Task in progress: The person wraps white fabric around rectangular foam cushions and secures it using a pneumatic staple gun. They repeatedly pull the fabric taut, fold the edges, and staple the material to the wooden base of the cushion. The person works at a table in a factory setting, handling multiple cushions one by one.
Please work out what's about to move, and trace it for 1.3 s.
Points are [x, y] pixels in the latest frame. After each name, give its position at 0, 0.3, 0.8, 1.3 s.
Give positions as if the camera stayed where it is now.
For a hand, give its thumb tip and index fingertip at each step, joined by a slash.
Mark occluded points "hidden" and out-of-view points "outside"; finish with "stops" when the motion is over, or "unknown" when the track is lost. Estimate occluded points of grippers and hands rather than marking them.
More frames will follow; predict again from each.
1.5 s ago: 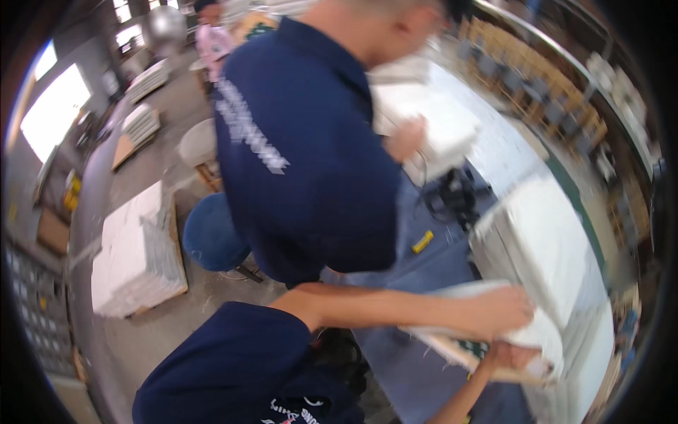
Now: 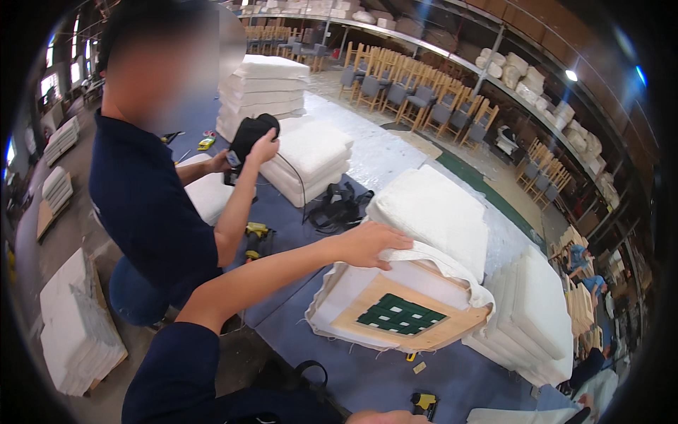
white fabric-covered seat cushion with wooden base and green webbing: [398, 297] [407, 300] [411, 298] [417, 297]
left hand: [387, 269]/[411, 244] [387, 273]/[411, 245] [384, 273]/[406, 244] [374, 275]/[398, 247]
right hand: outside outside outside [510, 413]/[506, 409]

